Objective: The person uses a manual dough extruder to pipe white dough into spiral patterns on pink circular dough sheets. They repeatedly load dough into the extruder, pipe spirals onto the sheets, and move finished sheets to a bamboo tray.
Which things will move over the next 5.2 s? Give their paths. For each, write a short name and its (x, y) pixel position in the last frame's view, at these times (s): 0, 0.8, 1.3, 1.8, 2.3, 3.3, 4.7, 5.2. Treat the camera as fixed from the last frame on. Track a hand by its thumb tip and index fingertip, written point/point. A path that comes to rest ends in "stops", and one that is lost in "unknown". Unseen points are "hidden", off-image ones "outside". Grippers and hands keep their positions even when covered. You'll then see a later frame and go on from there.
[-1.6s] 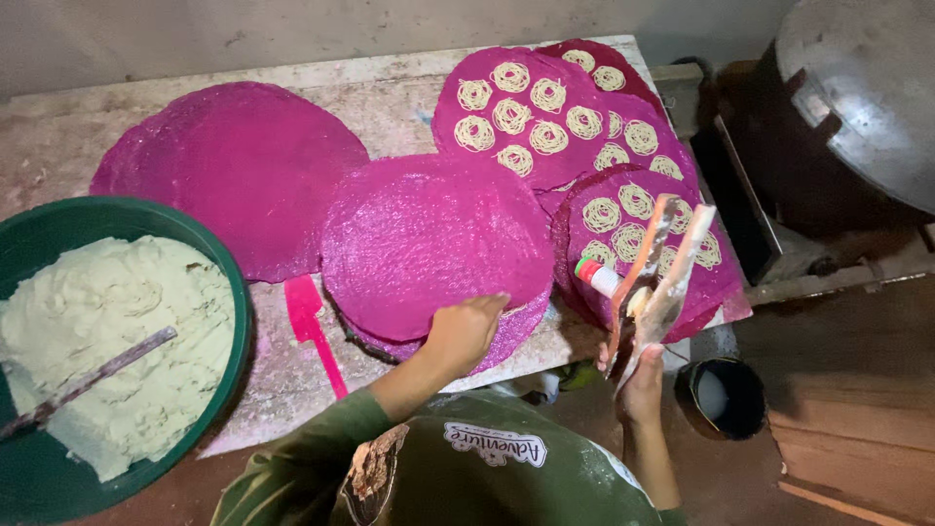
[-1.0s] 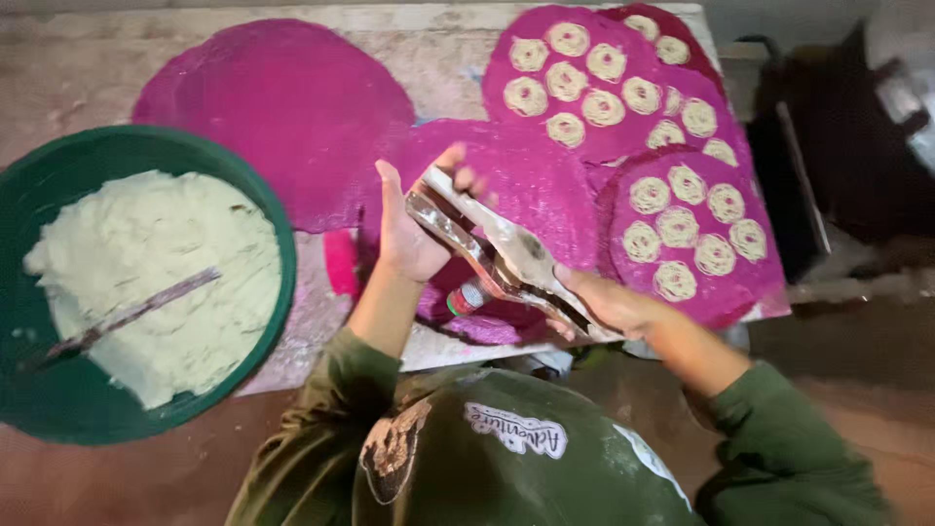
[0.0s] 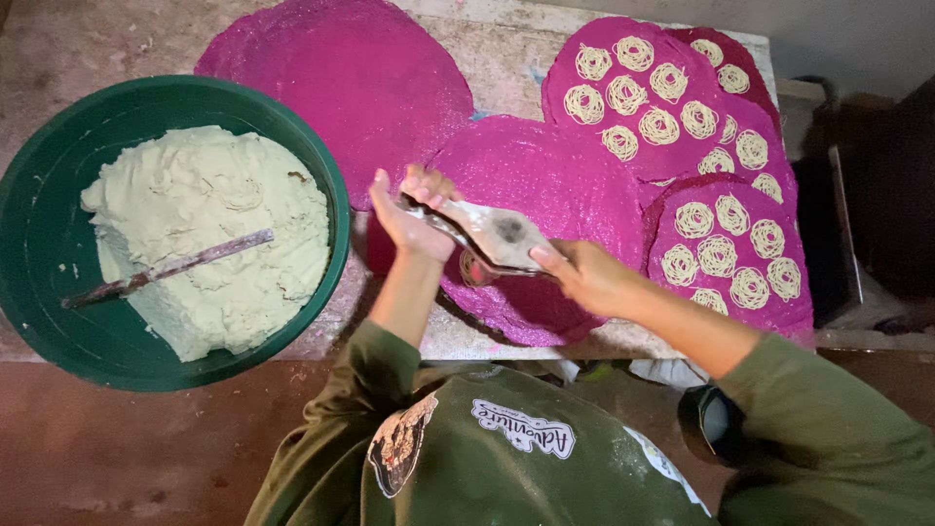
wooden dough extruder: (491, 243) (520, 191) (367, 315) (195, 372) (127, 244) (20, 284) outside outside
flat wooden dough stick: (169, 269) (169, 269) (169, 269) (169, 269) (169, 269) (169, 269) hidden (140, 232)
left hand: (379, 169)/(411, 190) (451, 233)/(454, 202) (391, 340)/(405, 298) (158, 387)/(151, 349) (151, 289)/(151, 261) (55, 273)/outside (5, 288)/outside (26, 281)/outside
right hand: (537, 249)/(538, 256) (557, 222)/(557, 219) (456, 343)/(450, 250) (315, 375)/(327, 341) (109, 200)/(27, 159) (79, 269)/outside (179, 265)/(186, 259) (144, 238)/(126, 232)

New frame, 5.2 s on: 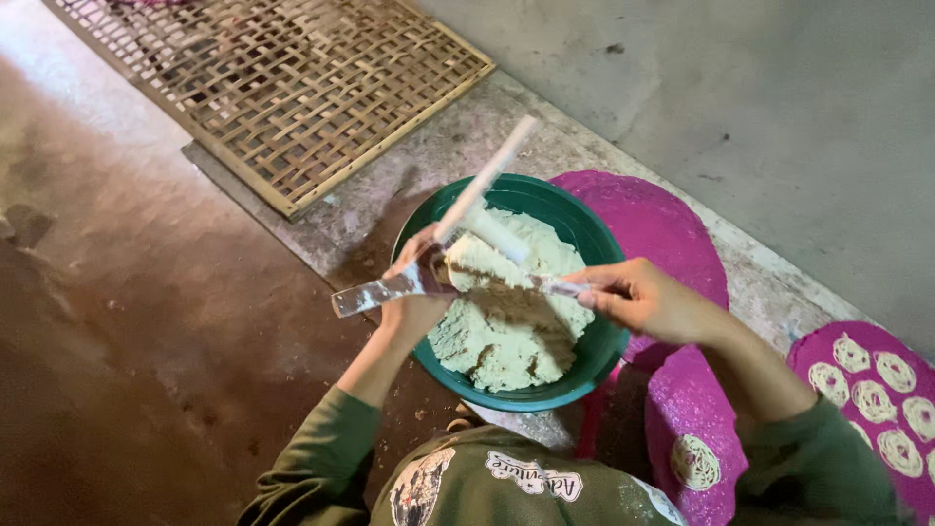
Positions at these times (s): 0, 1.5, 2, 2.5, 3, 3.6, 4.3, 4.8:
wooden dough extruder: (443, 260) (495, 276) (457, 227) (431, 211) (676, 375) (800, 475) outside (868, 525)
round pink sheet: (709, 431) (709, 431) (709, 431) (709, 431) (709, 431) (709, 431) (733, 463) (719, 465)
flat wooden dough stick: (544, 283) (566, 302) (507, 308) (513, 325) (483, 297) stops
left hand: (459, 265)/(440, 225) (510, 297)/(500, 253) (454, 250)/(449, 222) (430, 239)/(407, 200) (613, 408)/(634, 351) (762, 497)/(789, 459) (649, 411)/(645, 380) (627, 458)/(622, 451)
right hand: (576, 299)/(552, 283) (546, 308)/(535, 287) (534, 333)/(515, 295) (532, 342)/(514, 307) (823, 370)/(754, 304) outside/(867, 453) outside outside

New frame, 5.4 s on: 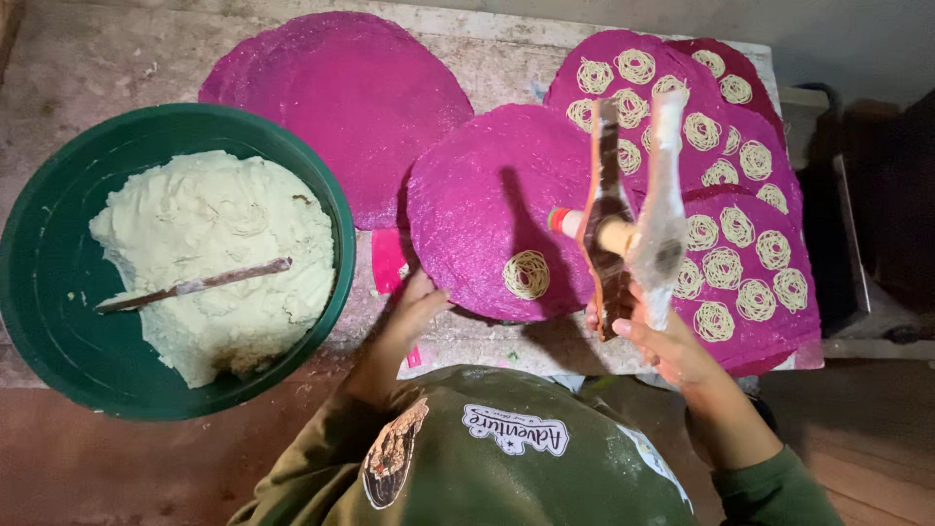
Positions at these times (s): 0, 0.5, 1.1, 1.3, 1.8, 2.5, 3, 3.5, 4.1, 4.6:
wooden dough extruder: (631, 241) (526, 283) (503, 229) (508, 203) (512, 193) (530, 178) (578, 179) (609, 193) (505, 202) (472, 164)
left hand: (449, 288)/(439, 265) (402, 193)/(472, 147) (396, 148)/(412, 151) (398, 127)/(414, 129) (400, 116)/(420, 119) (444, 251)/(452, 218) (453, 232)/(467, 212) (450, 264)/(447, 262) (353, 115)/(409, 110) (351, 110)/(373, 121)
right hand: (622, 326)/(609, 282) (591, 299)/(548, 340) (550, 240)/(560, 289) (553, 221)/(562, 260) (556, 212)/(567, 250) (570, 202)/(561, 233) (627, 211)/(586, 237) (661, 236)/(597, 229) (553, 201)/(549, 251) (508, 168)/(528, 203)

